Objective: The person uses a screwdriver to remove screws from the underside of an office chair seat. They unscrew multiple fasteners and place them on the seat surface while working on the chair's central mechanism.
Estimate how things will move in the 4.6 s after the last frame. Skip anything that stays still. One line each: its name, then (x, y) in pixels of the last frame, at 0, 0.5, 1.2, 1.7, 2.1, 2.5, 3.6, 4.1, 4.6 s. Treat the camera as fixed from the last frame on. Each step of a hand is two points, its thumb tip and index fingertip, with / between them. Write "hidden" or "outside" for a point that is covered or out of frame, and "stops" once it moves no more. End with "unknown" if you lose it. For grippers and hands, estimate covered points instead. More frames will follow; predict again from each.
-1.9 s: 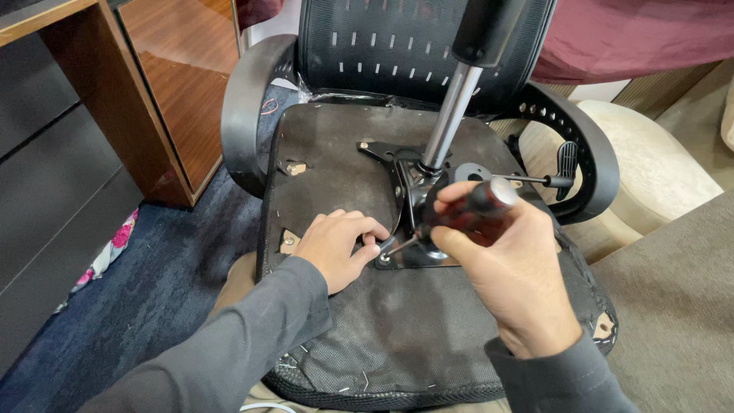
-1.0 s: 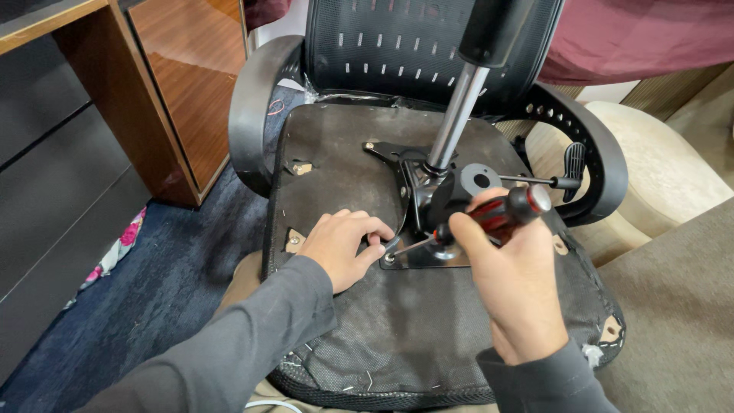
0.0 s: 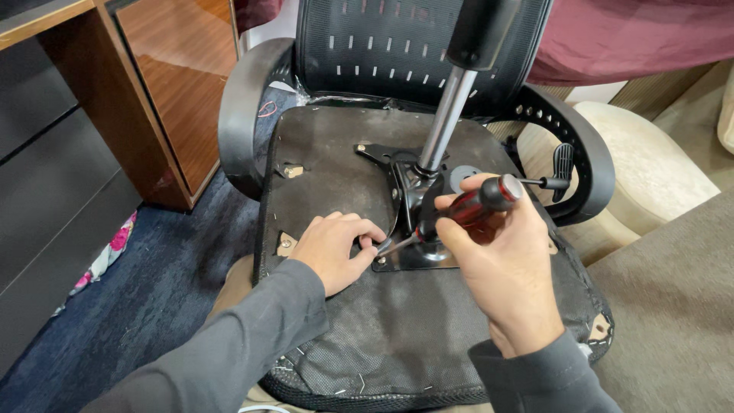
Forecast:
red and black screwdriver: (462, 211) (496, 214) (473, 221) (476, 219) (468, 218) (454, 204) (454, 202) (461, 205) (459, 215)
right hand: (443, 225)/(465, 189) (485, 212)/(515, 189) (457, 223)/(487, 196) (458, 225)/(489, 197) (453, 223)/(480, 202) (441, 216)/(464, 179) (442, 217)/(459, 177) (447, 213)/(463, 178) (423, 218)/(437, 204)

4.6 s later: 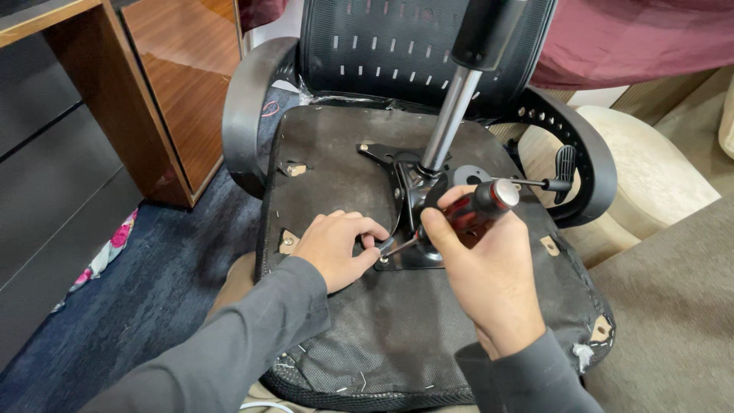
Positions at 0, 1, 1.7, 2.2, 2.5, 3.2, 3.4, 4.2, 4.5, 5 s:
red and black screwdriver: (461, 216) (464, 209) (463, 203) (460, 207) (461, 205) (469, 213) (456, 206) (454, 200) (464, 210) (465, 208)
right hand: (425, 218)/(438, 204) (431, 216)/(444, 198) (439, 209)/(460, 187) (439, 214)/(461, 176) (441, 201)/(455, 181) (443, 216)/(457, 201) (442, 225)/(459, 183) (449, 215)/(464, 167) (444, 219)/(464, 180) (444, 212)/(466, 182)

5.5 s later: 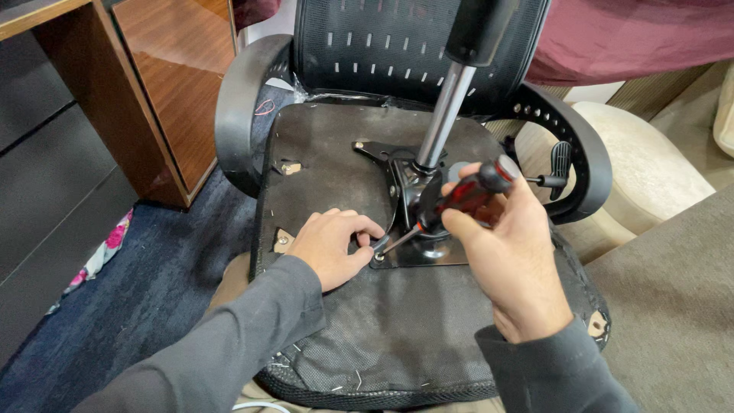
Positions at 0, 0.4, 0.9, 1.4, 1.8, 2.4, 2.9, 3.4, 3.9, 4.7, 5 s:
red and black screwdriver: (458, 200) (450, 194) (466, 211) (472, 212) (469, 208) (459, 230) (466, 220) (468, 215) (451, 189) (458, 194) (456, 194)
left hand: (368, 251)/(377, 238) (366, 250)/(376, 237) (375, 240)/(382, 220) (431, 251)/(422, 229) (432, 248)/(426, 220) (438, 253)/(424, 229) (418, 266)/(411, 220) (384, 275)/(375, 252) (389, 263)/(390, 224) (352, 243)/(370, 239) (352, 243)/(371, 239)
right hand: (447, 212)/(463, 175) (439, 207)/(455, 173) (438, 218)/(454, 200) (462, 207)/(492, 179) (473, 193)/(494, 163) (452, 208)/(472, 185) (460, 195)/(462, 199) (468, 186)/(470, 193) (445, 182)/(457, 160) (446, 200)/(465, 176) (448, 194)/(468, 171)

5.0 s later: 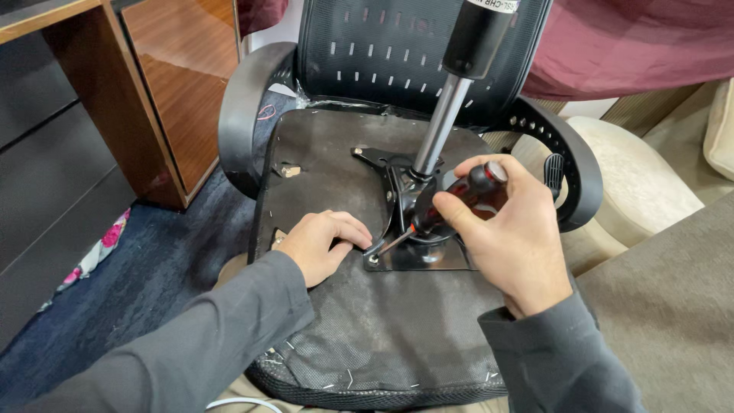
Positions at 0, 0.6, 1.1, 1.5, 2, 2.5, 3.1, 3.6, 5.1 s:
red and black screwdriver: (450, 202) (452, 205) (457, 211) (457, 211) (460, 217) (453, 210) (454, 206) (448, 210) (463, 217)
left hand: (348, 248)/(366, 245) (355, 251)/(364, 246) (357, 255)/(364, 248) (358, 256)/(363, 248) (360, 256)/(364, 248) (359, 253)/(364, 247) (360, 256)/(365, 248) (360, 254)/(366, 248) (372, 262)/(368, 255)
right hand: (442, 202)/(461, 180) (446, 207)/(467, 171) (446, 213)/(466, 179) (448, 211)/(470, 177) (438, 209)/(460, 190) (430, 210)/(450, 193) (435, 213)/(448, 182) (423, 215)/(432, 200) (448, 221)/(465, 199)

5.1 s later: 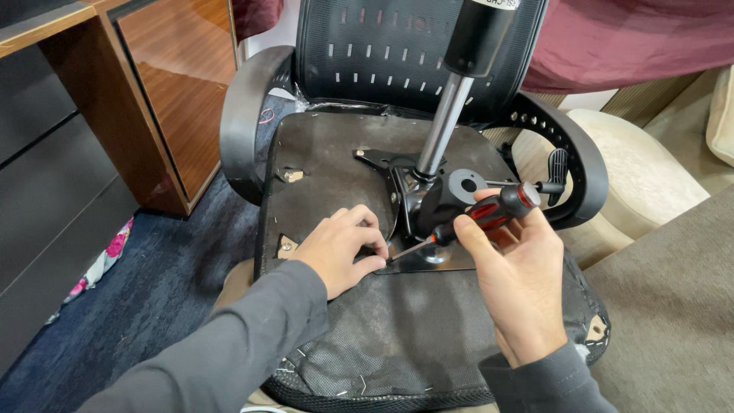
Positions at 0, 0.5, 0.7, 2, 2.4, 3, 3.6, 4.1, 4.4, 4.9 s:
red and black screwdriver: (475, 218) (475, 219) (475, 219) (476, 223) (465, 209) (449, 196) (452, 206) (461, 208) stops
left hand: (382, 265)/(378, 258) (377, 267)/(380, 257) (377, 267)/(377, 257) (375, 268)/(377, 262) (375, 268)/(378, 261) (371, 261)/(379, 258) stops
right hand: (460, 222)/(476, 199) (461, 224)/(479, 202) (459, 225)/(476, 201) (462, 226)/(478, 209) (445, 211)/(461, 195) (427, 212)/(439, 184) (414, 210)/(431, 200) (440, 212)/(475, 188) (436, 212)/(473, 188) (447, 215)/(479, 178)

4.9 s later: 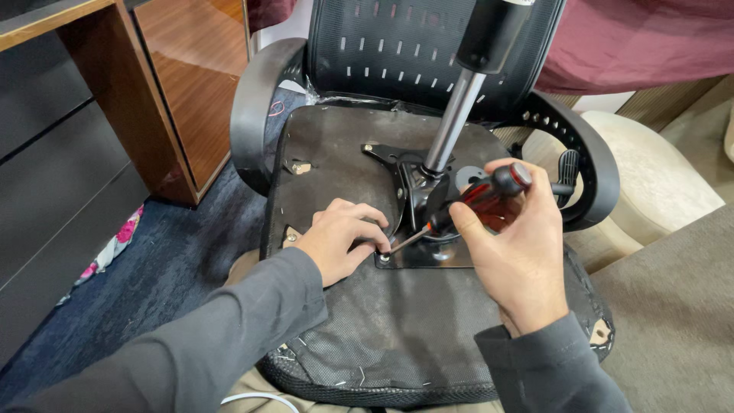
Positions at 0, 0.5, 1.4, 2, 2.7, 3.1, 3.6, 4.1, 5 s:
right hand: (454, 210)/(487, 173) (459, 218)/(489, 187) (440, 199)/(466, 181) (456, 208)/(488, 176) (443, 201)/(478, 181) (447, 201)/(468, 178) (445, 213)/(466, 175) (446, 208)/(476, 173) (457, 202)/(483, 185)

